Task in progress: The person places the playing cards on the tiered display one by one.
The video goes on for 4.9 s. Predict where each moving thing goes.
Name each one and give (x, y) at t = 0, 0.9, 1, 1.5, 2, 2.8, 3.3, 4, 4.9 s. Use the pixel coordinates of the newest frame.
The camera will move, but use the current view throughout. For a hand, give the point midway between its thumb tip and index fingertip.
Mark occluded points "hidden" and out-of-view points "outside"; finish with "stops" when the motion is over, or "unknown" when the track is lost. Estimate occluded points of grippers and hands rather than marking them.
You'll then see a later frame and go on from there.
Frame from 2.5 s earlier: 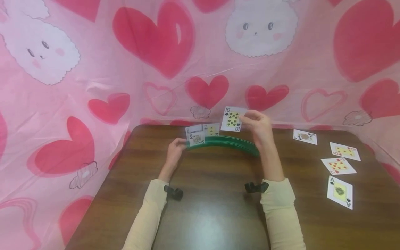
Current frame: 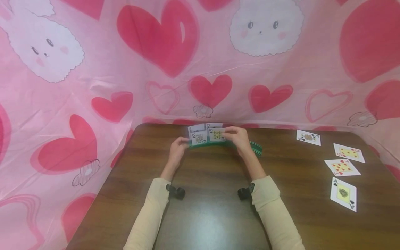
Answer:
king of spades playing card: (309, 138) (309, 138) (309, 138) (309, 138) (309, 138) (309, 138) (309, 138) (309, 138) (294, 140)
right hand: (223, 131) (222, 134) (222, 134) (222, 134) (222, 135) (225, 131) (251, 125) (298, 132) (299, 146)

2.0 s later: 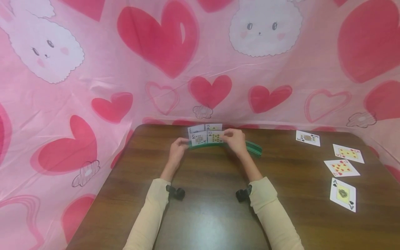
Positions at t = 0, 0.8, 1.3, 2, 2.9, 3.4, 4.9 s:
king of spades playing card: (308, 138) (308, 138) (308, 138) (308, 138) (293, 141) (290, 144) (299, 144)
right hand: (222, 135) (225, 132) (251, 126) (298, 133) (298, 147) (296, 152) (303, 141)

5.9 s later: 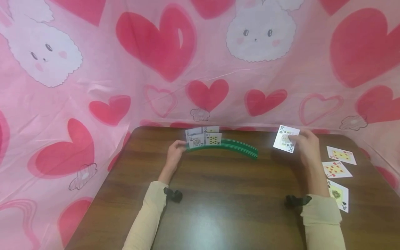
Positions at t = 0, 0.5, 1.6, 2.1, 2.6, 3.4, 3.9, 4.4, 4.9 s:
king of spades playing card: (286, 139) (280, 135) (262, 132) (252, 132) (244, 131) (237, 132) (233, 132) (230, 132) (230, 133)
right hand: (293, 134) (287, 129) (269, 126) (258, 126) (250, 126) (242, 127) (238, 128) (235, 128) (234, 130)

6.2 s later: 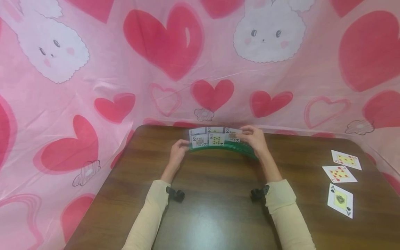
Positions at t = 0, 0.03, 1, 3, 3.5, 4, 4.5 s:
right hand: (239, 133) (240, 133) (290, 138) unknown

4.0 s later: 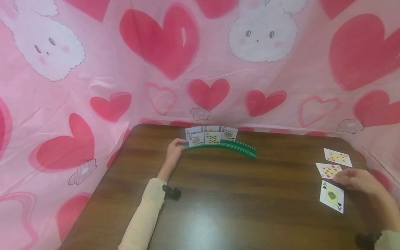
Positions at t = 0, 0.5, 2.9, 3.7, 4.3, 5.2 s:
ace of spades playing card: (332, 197) (332, 197) hidden (298, 146) (281, 136) (261, 132)

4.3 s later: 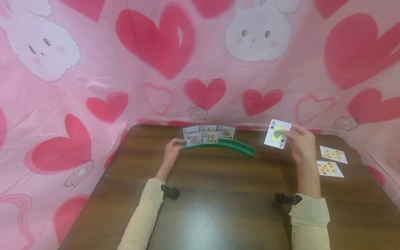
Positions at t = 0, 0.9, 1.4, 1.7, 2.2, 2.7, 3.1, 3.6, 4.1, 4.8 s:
ace of spades playing card: (277, 134) (258, 130) (248, 132) (242, 134) (239, 134) (237, 135) (236, 136) (235, 136) (233, 137) (230, 138)
right hand: (287, 128) (267, 126) (254, 126) (249, 128) (245, 129) (242, 131) (241, 132) (241, 132) (238, 134) (236, 135)

